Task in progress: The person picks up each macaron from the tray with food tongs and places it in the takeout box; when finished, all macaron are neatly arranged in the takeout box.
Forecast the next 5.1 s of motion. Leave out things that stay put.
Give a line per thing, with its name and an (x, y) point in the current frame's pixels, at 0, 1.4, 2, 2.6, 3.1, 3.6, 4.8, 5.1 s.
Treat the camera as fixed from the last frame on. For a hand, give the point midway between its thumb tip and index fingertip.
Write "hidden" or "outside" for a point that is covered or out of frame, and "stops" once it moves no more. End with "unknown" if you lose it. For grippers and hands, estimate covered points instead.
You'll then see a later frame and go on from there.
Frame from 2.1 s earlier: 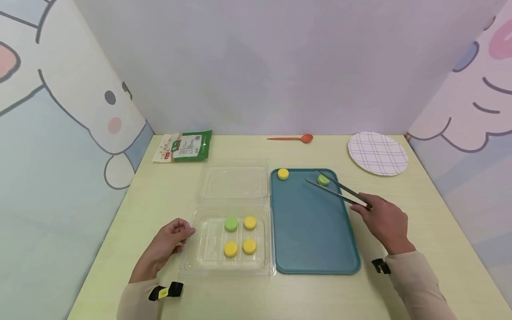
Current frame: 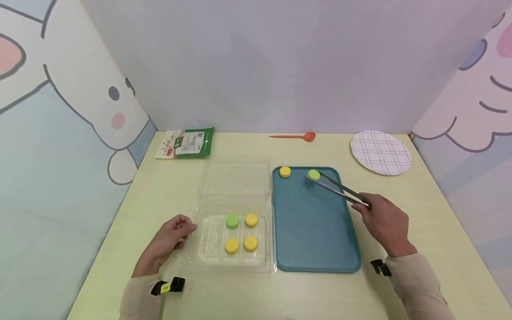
metal food tongs: (340, 189) (302, 201) (281, 208) (259, 214) (248, 219) (242, 218) (250, 213) (253, 211)
green macaron: (314, 175) (271, 190) (249, 201) (227, 211) (219, 219) (214, 220) stops
right hand: (360, 204) (323, 212) (299, 217) (276, 221) (264, 224) (259, 224) (265, 219) (268, 217)

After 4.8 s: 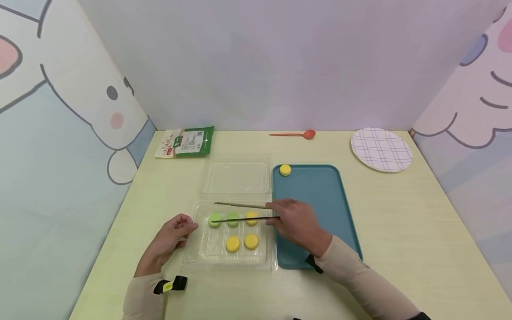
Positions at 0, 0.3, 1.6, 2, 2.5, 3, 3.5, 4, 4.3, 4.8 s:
metal food tongs: (250, 212) (253, 210) (289, 189) (300, 184) (309, 180) stops
right hand: (266, 218) (269, 216) (305, 198) (316, 194) (323, 191) (326, 189) (326, 191) (325, 189) stops

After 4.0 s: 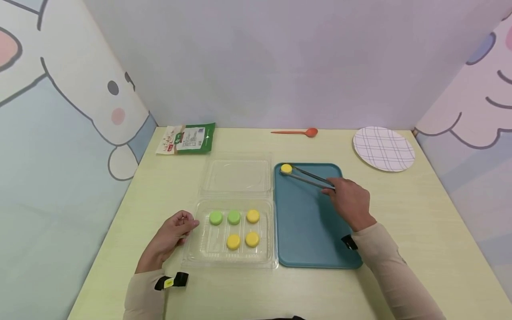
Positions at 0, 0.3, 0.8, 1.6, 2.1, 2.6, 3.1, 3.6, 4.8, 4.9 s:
metal food tongs: (312, 179) (314, 178) (313, 177) (297, 183) (286, 192) (275, 203) (262, 216) (252, 227) (240, 233) (241, 233)
yellow macaron: (286, 169) (287, 167) (284, 165) (267, 175) (253, 185) (240, 199) (228, 217) (220, 230) (212, 241) (212, 241)
right hand: (327, 188) (330, 188) (328, 186) (315, 192) (303, 200) (291, 211) (281, 223) (272, 230) (257, 235) (257, 236)

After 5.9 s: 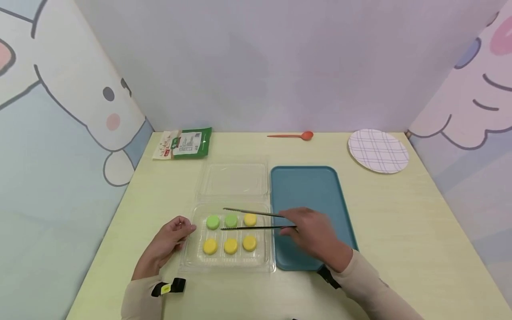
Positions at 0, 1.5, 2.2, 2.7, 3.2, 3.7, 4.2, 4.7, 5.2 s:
metal food tongs: (262, 220) (351, 202) (372, 205) (370, 213) (371, 215) stops
left hand: (190, 230) (190, 230) (190, 230) (190, 230) (188, 225) (188, 203) (194, 189) (194, 184) (191, 179)
right hand: (279, 228) (369, 221) (385, 229) (378, 236) unknown

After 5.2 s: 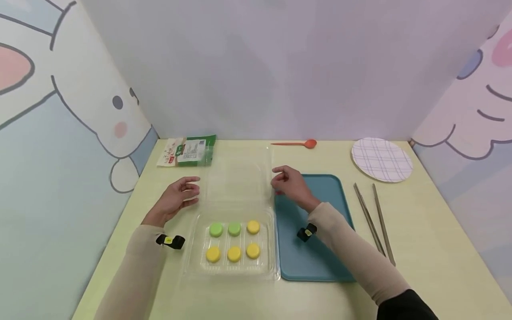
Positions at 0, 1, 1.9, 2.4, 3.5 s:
green macaron: (216, 229) (216, 229) (216, 229) (216, 229) (218, 203)
yellow macaron: (213, 254) (213, 254) (213, 254) (213, 254) (215, 222)
clear plastic takeout box: (234, 224) (232, 228) (234, 237) (234, 235) (234, 211)
left hand: (195, 185) (191, 201) (187, 224) (187, 255) (189, 229)
right hand: (272, 177) (275, 197) (276, 228) (280, 254) (274, 229)

